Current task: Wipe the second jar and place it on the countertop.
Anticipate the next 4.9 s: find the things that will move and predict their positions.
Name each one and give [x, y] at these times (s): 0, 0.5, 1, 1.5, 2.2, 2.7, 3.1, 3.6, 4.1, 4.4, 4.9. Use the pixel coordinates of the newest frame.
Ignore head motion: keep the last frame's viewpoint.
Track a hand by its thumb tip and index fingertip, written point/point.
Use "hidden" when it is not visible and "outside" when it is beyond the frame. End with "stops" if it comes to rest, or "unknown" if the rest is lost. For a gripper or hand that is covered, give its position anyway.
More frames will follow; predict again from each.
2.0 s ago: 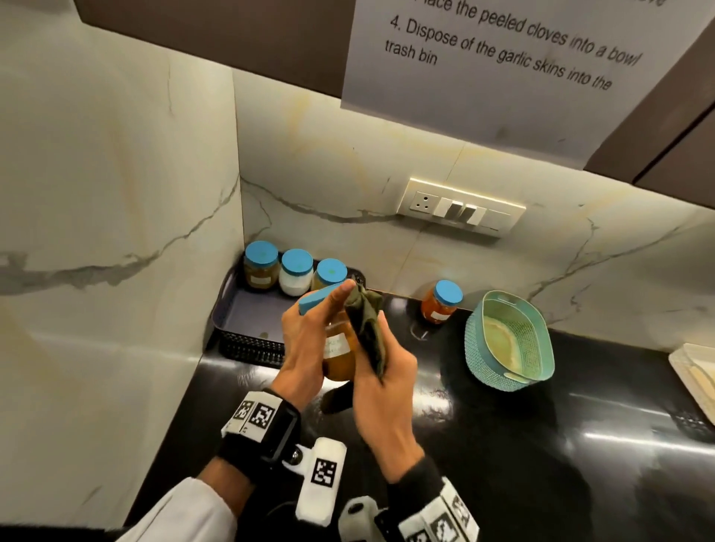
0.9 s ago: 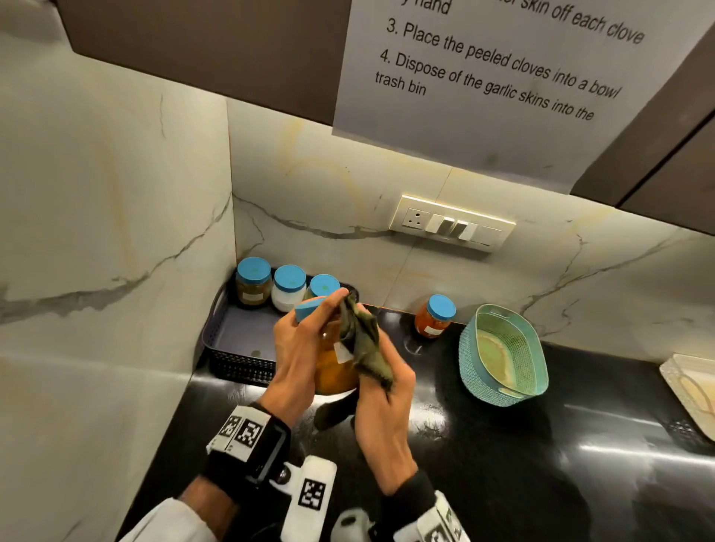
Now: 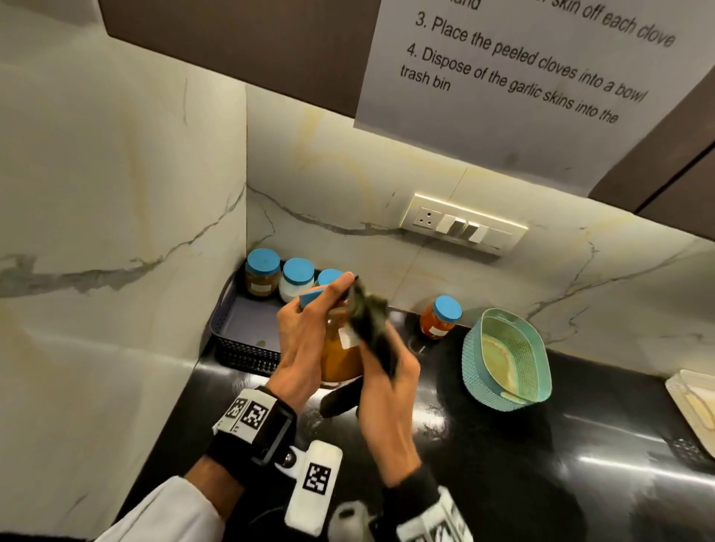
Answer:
blue-lidded jar of orange-yellow powder: [337, 339] [352, 343] [369, 342] [368, 347] [359, 335] [325, 315] [323, 319] [341, 340] [343, 337] [323, 326] [350, 329]
dark olive cloth: [371, 326] [388, 314] [414, 335] [410, 323] [404, 307] [347, 343] [344, 341] [377, 328] [371, 318] [341, 342] [390, 311]
left hand: [353, 280]/[346, 296] [364, 286]/[357, 297] [381, 297]/[368, 292] [384, 297]/[373, 301] [369, 280]/[361, 291] [358, 272]/[349, 288] [354, 273]/[348, 288] [355, 281]/[350, 298] [357, 267]/[352, 298] [352, 274]/[342, 296] [357, 276]/[355, 293]
right hand: [363, 340]/[356, 309] [376, 321]/[365, 306] [402, 321]/[400, 305] [397, 318]/[394, 303] [389, 301]/[379, 293] [358, 353]/[350, 308] [358, 351]/[357, 303] [369, 331]/[361, 307] [371, 327]/[363, 293] [354, 351]/[348, 306] [362, 313]/[372, 288]

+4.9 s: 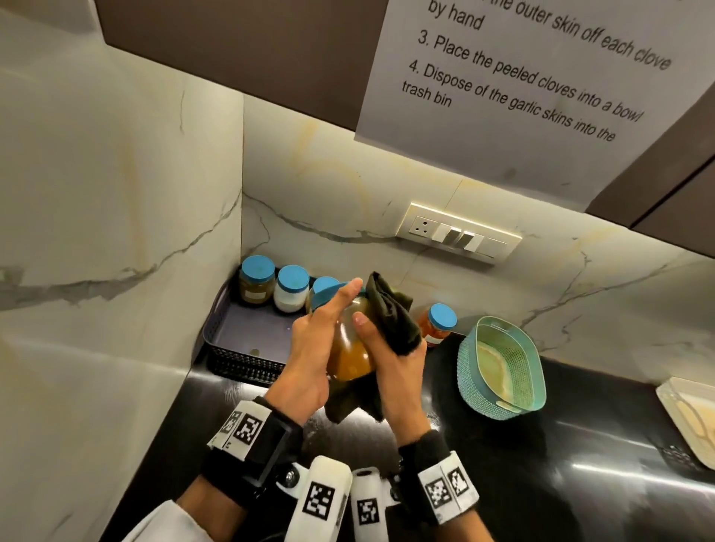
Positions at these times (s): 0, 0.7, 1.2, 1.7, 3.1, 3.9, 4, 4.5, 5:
blue-lidded jar of orange-yellow powder: [347, 339] [338, 332] [342, 331] [350, 329] [334, 327] [340, 348] [353, 349] [339, 332] [349, 333]
dark olive cloth: [389, 322] [366, 343] [378, 302] [392, 317] [366, 338] [381, 357] [397, 323] [370, 342] [395, 323]
left hand: [355, 286]/[353, 303] [350, 278]/[351, 293] [346, 273]/[343, 291] [356, 276]/[352, 287] [347, 284]/[343, 286] [355, 302]/[350, 299] [373, 309]/[360, 298] [354, 284]/[351, 292] [362, 289]/[343, 285]
right hand: [360, 323]/[371, 298] [358, 345]/[366, 305] [366, 300]/[357, 289] [380, 309]/[376, 294] [354, 343]/[360, 303] [374, 348]/[365, 324] [381, 318]/[372, 305] [355, 354]/[364, 305] [382, 324]/[380, 300]

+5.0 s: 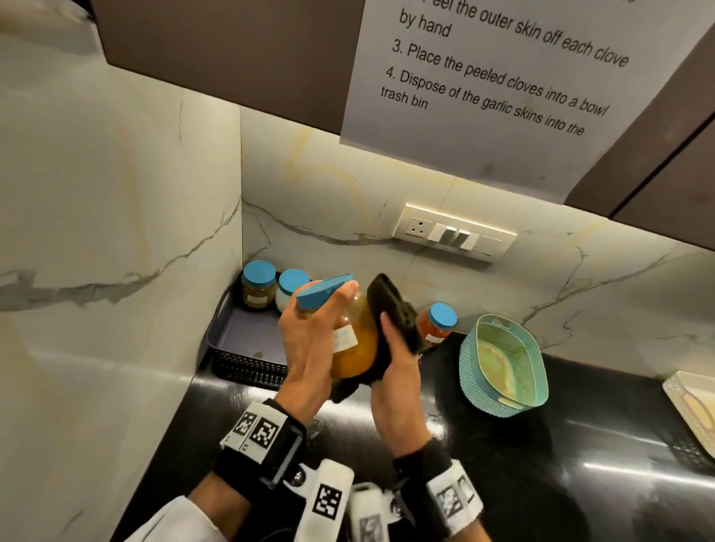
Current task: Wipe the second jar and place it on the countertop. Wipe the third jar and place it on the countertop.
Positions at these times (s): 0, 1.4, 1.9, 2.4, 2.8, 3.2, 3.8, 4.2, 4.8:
blue-lidded jar of orange-yellow powder: [344, 330] [373, 314] [398, 326] [376, 322] [391, 357] [411, 363] [449, 343] [447, 351] [441, 351]
dark olive cloth: [389, 318] [377, 389] [378, 397] [380, 405] [424, 415] [461, 433] [500, 411] [506, 420] [467, 394]
left hand: [355, 286]/[338, 284] [409, 330]/[369, 269] [430, 349]/[397, 279] [411, 333]/[374, 284] [420, 351]/[390, 316] [437, 366]/[411, 323] [467, 349]/[447, 320] [460, 361]/[447, 334] [402, 348]/[403, 349]
right hand: [376, 320]/[374, 297] [412, 350]/[382, 333] unknown

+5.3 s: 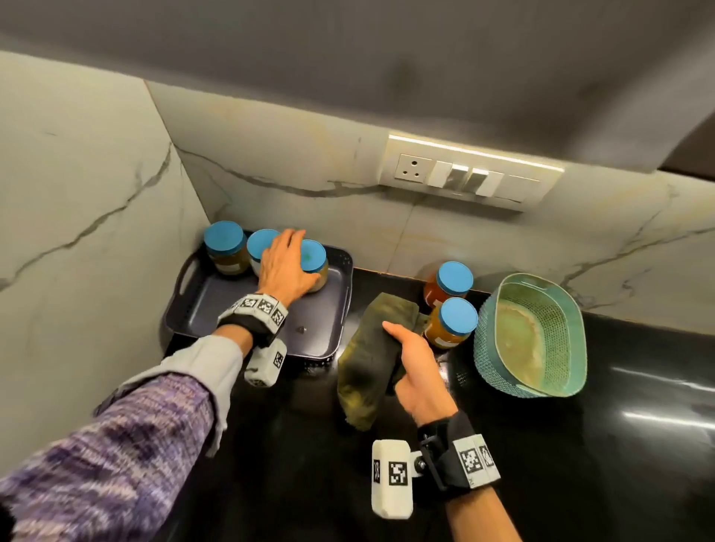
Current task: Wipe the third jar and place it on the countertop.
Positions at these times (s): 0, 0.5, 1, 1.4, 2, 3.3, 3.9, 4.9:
dark olive cloth: [373, 358] [408, 414] [330, 414] [262, 439] [245, 439] [268, 417] [262, 444] [252, 365]
blue-lidded jar of tan powder: [312, 265] [322, 266] [287, 398] [268, 411] [271, 416] [278, 422] [283, 414] [243, 366]
left hand: [319, 275]/[301, 236] [333, 283]/[314, 243] [296, 427]/[270, 371] [265, 439]/[259, 399] [266, 441]/[264, 403] [284, 445]/[266, 403] [278, 433]/[270, 399] [208, 330]/[231, 321]
right hand: [380, 325]/[381, 323] [420, 379]/[422, 372] [336, 385]/[332, 375] [256, 481]/[233, 422] [246, 469]/[225, 441] [270, 421]/[265, 416] [261, 457]/[250, 448] [244, 356]/[227, 343]

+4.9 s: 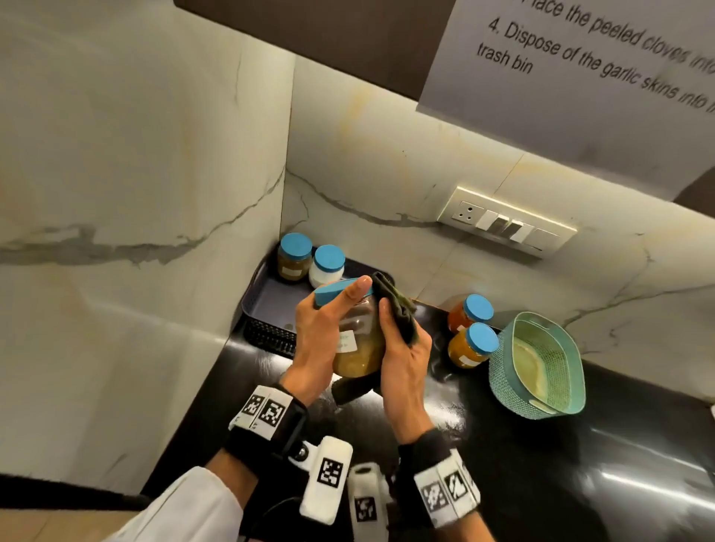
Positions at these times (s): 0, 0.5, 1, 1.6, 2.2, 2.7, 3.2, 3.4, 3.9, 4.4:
dark olive cloth: [392, 315] [384, 295] [421, 284] [418, 289] [415, 316] [436, 303] [440, 308] [453, 290] [469, 278] [470, 285]
blue-lidded jar of tan powder: [352, 331] [348, 307] [377, 309] [373, 318] [378, 316] [392, 328] [392, 308] [404, 307] [417, 280] [413, 274]
left hand: [371, 284]/[366, 288] [372, 255]/[367, 266] [403, 268]/[386, 262] [401, 272]/[383, 272] [413, 272]/[380, 270] [423, 273]/[400, 280] [426, 253]/[401, 264] [443, 255]/[413, 258] [467, 216]/[433, 230] [474, 213]/[434, 230]
right hand: [387, 308]/[374, 298] [377, 289]/[371, 271] [409, 275]/[389, 274] [409, 283]/[390, 277] [401, 310]/[405, 283] [420, 298]/[405, 297] [431, 305]/[412, 289] [445, 282]/[423, 273] [457, 272]/[438, 261] [452, 280]/[431, 272]

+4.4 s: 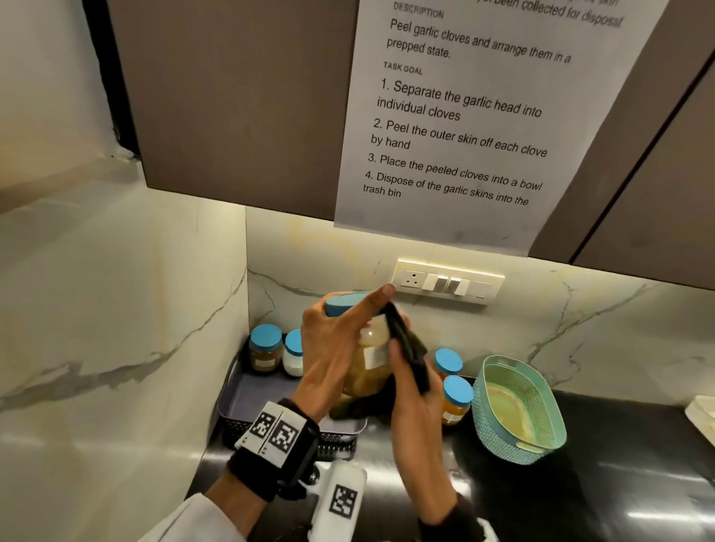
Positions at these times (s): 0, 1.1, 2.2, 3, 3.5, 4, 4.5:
dark olive cloth: [407, 346] [403, 348] [402, 344] [404, 357] [417, 357] [413, 355] [409, 361]
blue-lidded jar of tan powder: [362, 346] [364, 359] [367, 361] [367, 366] [376, 359] [369, 365] [365, 365]
left hand: [394, 290]/[374, 306] [388, 317]/[375, 327] [390, 331]/[370, 312] [386, 319]/[368, 325] [388, 321]/[365, 322] [392, 324]/[372, 320] [389, 319]/[366, 316]
right hand: [393, 345]/[374, 342] [373, 343]/[381, 321] [395, 327]/[381, 320] [394, 349]/[382, 342] [404, 357]/[401, 338] [398, 340]/[385, 333] [392, 352]/[381, 340]

